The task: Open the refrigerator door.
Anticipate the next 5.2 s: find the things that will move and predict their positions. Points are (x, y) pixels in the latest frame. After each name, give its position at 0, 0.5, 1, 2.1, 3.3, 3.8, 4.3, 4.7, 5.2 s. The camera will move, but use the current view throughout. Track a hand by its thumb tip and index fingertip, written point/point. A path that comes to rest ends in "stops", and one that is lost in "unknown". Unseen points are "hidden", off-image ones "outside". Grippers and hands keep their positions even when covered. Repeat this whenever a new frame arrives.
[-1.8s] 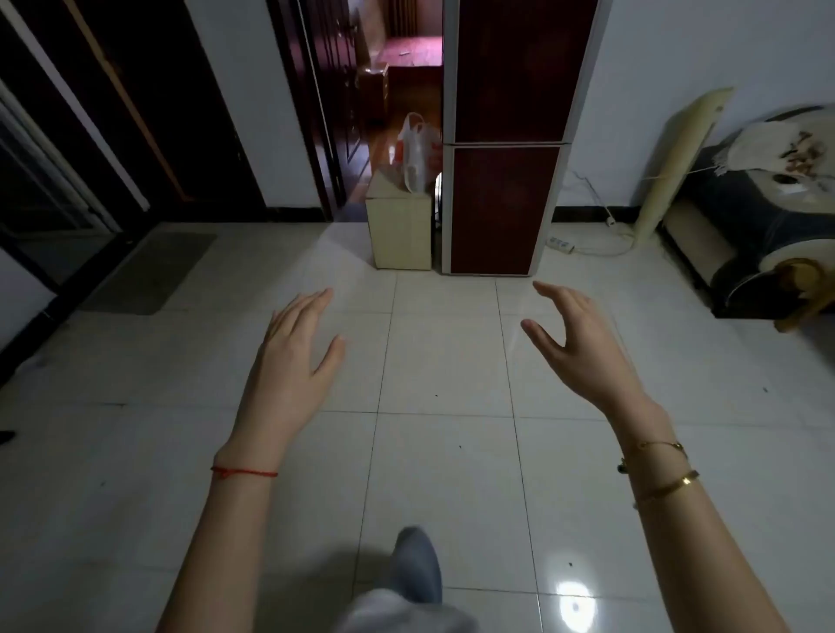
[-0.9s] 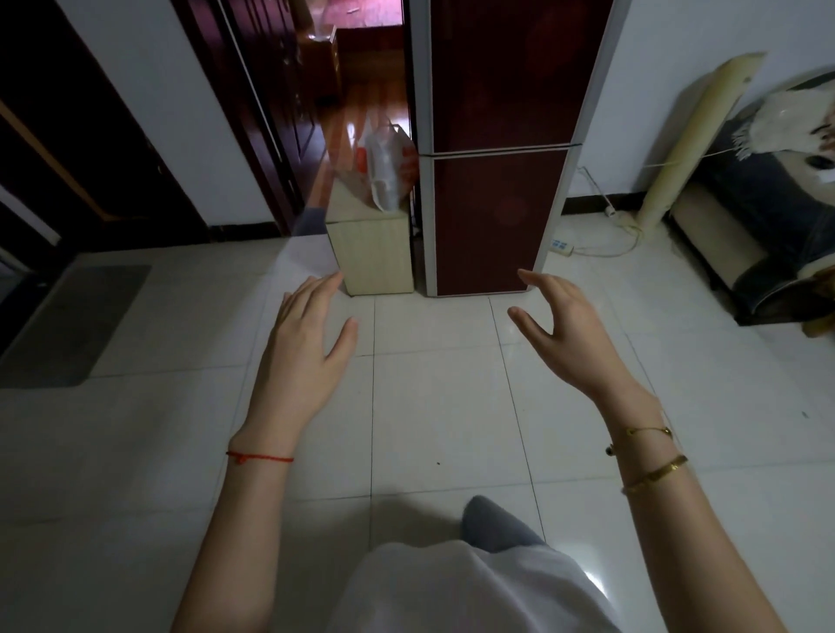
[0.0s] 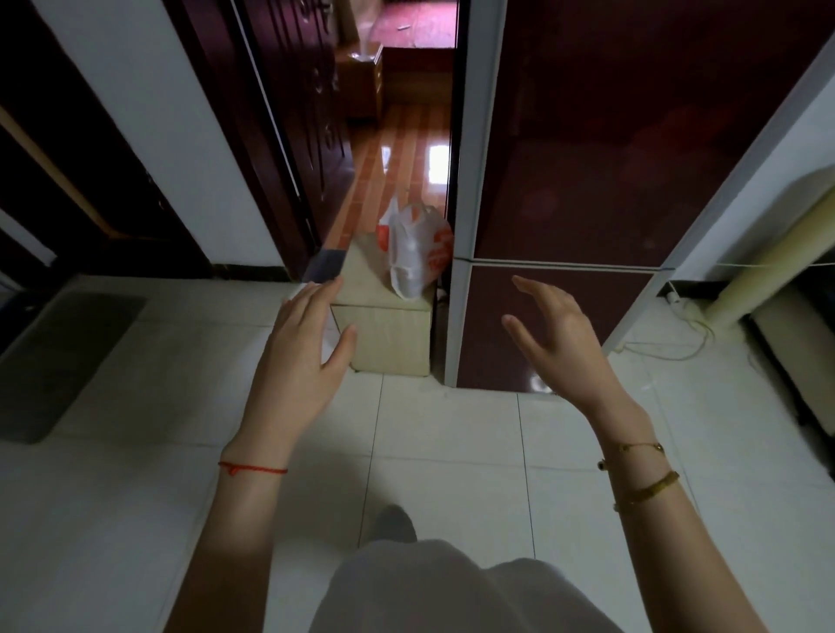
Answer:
dark red upper refrigerator door: (626, 128) (626, 128) (626, 128) (662, 44) (682, 95) (746, 127) outside outside outside
left hand: (352, 325)/(338, 274) (345, 203)/(343, 168) (362, 169)/(364, 139) (483, 112)/(474, 106) (500, 189)/(513, 174) (577, 181)/(603, 107) (729, 247)/(776, 188) outside outside
right hand: (507, 319)/(515, 281) (458, 218)/(474, 192) (446, 180)/(466, 157) (472, 16)/outside (543, 104)/(594, 22) (698, 171)/(786, 89) outside outside outside

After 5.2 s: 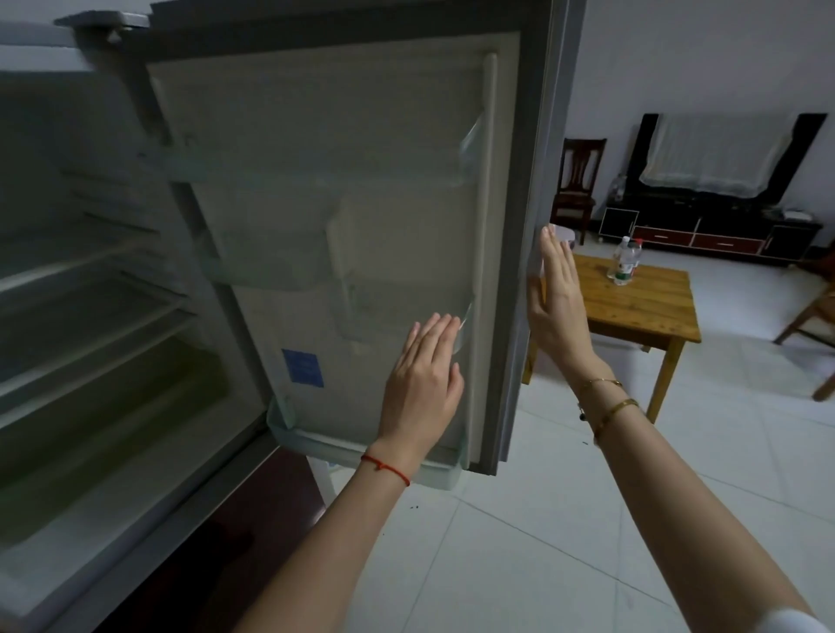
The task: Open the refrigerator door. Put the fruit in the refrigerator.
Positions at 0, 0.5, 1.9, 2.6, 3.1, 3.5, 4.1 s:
dark red upper refrigerator door: (365, 255) (358, 228) (372, 217) (266, 384) stops
left hand: (452, 363)/(453, 316) (480, 309)/(478, 270) (485, 273)/(471, 235) (357, 461)/(318, 433) outside outside outside
right hand: (536, 280)/(547, 230) (513, 232)/(520, 210) (499, 213)/(503, 192) (441, 339)/(423, 306) (233, 554)/(209, 499) outside outside

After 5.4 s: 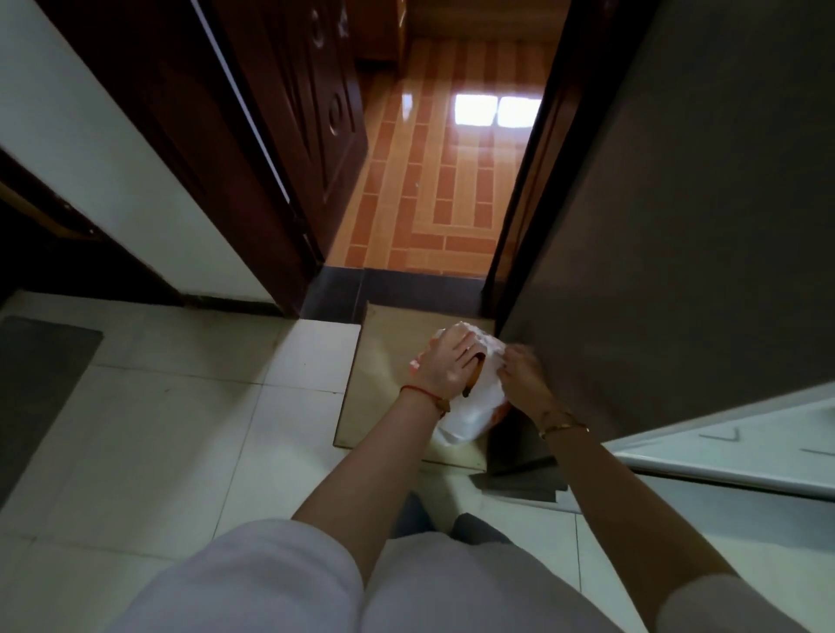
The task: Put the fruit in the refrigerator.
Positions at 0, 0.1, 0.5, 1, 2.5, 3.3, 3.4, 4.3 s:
white plastic bag with red print: (467, 389) (468, 387) (466, 386) (475, 422) outside outside outside outside
yellow apple: hidden hidden (466, 356) (498, 395) outside outside outside outside
right hand: (504, 367)/(505, 359) (502, 370)/(502, 365) (492, 351)/(491, 355) (521, 351)/(506, 346) outside outside outside outside

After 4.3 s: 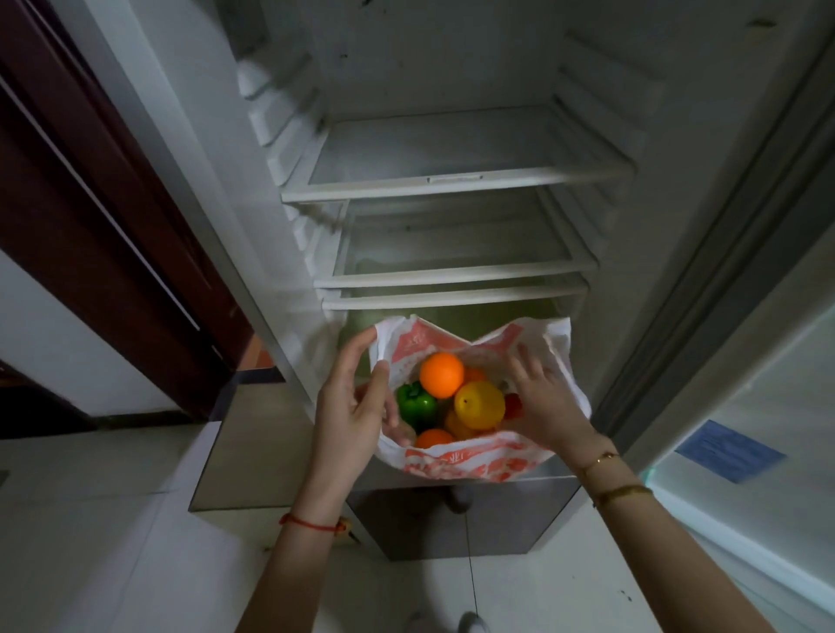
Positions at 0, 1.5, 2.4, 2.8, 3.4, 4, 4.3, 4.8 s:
white plastic bag with red print: (470, 411) (461, 404) (447, 399) (447, 401) (468, 403) (467, 396) (463, 393) (462, 390)
yellow apple: (479, 405) (466, 371) (330, 133) (322, 138) stops
round orange: (442, 375) (442, 375) (442, 375) (442, 375) (442, 375) (435, 368) (449, 309) (407, 129)
left hand: (385, 366)/(385, 328) (391, 339)/(386, 303) (386, 316)/(383, 283) (388, 320)/(380, 281) (391, 322)/(382, 289) (383, 321)/(376, 294) (386, 319)/(383, 287) (382, 312)/(378, 280)
right hand: (494, 422)/(495, 354) (466, 388)/(478, 343) (309, 144)/(349, 92) (314, 154)/(367, 97) (462, 375)/(461, 364) (426, 389)/(438, 346) (449, 340)/(464, 289) (394, 145)/(429, 108)

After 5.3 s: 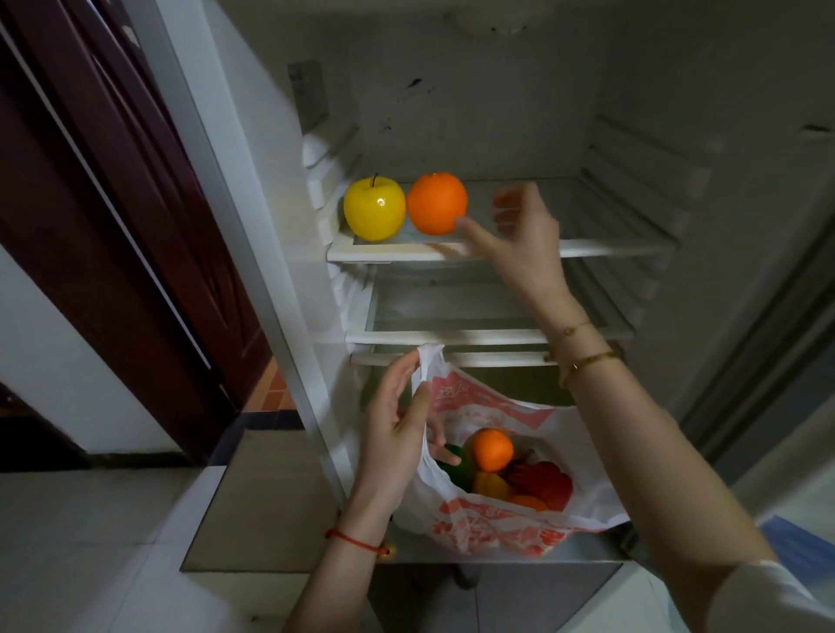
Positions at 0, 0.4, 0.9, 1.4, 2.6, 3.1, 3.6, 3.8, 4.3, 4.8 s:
white plastic bag with red print: (505, 470) (513, 475) (513, 469) (514, 473) (524, 479) (526, 481) (520, 485) (520, 483) (507, 492) (482, 489)
small flattened orange: (492, 449) (492, 449) (489, 446) (495, 423) (500, 213) stops
red bell pepper: (541, 484) (541, 484) (541, 484) (541, 484) (541, 484) (541, 484) (541, 490) (531, 464) (478, 325) (401, 292)
left hand: (428, 387)/(424, 352) (433, 393)/(430, 358) (434, 395)/(429, 360) (441, 390)/(436, 355) (442, 384)/(437, 347) (451, 400)/(447, 361) (446, 404)/(440, 366) (443, 400)/(440, 364) (438, 402)/(429, 370) (410, 401)/(409, 368)
right hand: (456, 224)/(492, 205) (491, 456)/(511, 461) (474, 451)/(498, 431) (494, 439)/(506, 411) (488, 237)/(537, 185) (541, 473)/(546, 455) (526, 490)/(510, 462) (521, 489)/(510, 428) (471, 347)/(489, 305) (393, 309)/(417, 279)

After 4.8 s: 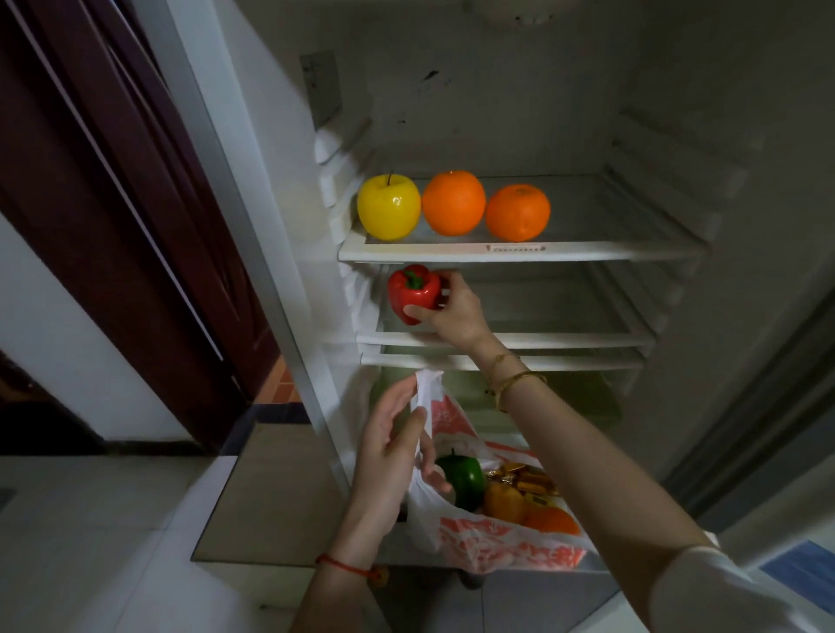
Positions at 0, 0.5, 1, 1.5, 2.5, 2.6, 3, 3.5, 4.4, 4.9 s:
white plastic bag with red print: (496, 502) (500, 505) (517, 506) (514, 495) (515, 489) (515, 486) (513, 486) (526, 494) (516, 494) (519, 490)
green bell pepper: (459, 482) (459, 482) (459, 482) (452, 468) (487, 298) (475, 293) (463, 291) stops
yellow-brown potato: (505, 501) (505, 501) (505, 501) (505, 501) (505, 501) (505, 501) (505, 501) (505, 501) (503, 437) (522, 301)
left hand: (422, 408)/(421, 373) (422, 422)/(425, 385) (422, 425)/(423, 388) (423, 425)/(423, 390) (427, 406)/(425, 374) (429, 406)/(425, 373) (432, 404)/(426, 373) (453, 429)/(450, 392) (444, 424)/(442, 388) (441, 404)/(431, 369)
right hand: (406, 310)/(431, 279) (468, 329)/(472, 338) (467, 484)/(475, 470) (453, 504)/(442, 455) (468, 317)/(499, 267) (458, 309)/(485, 264) (458, 314)/(490, 266) (503, 464)/(501, 461) (501, 449)/(512, 408) (520, 292)/(537, 278)

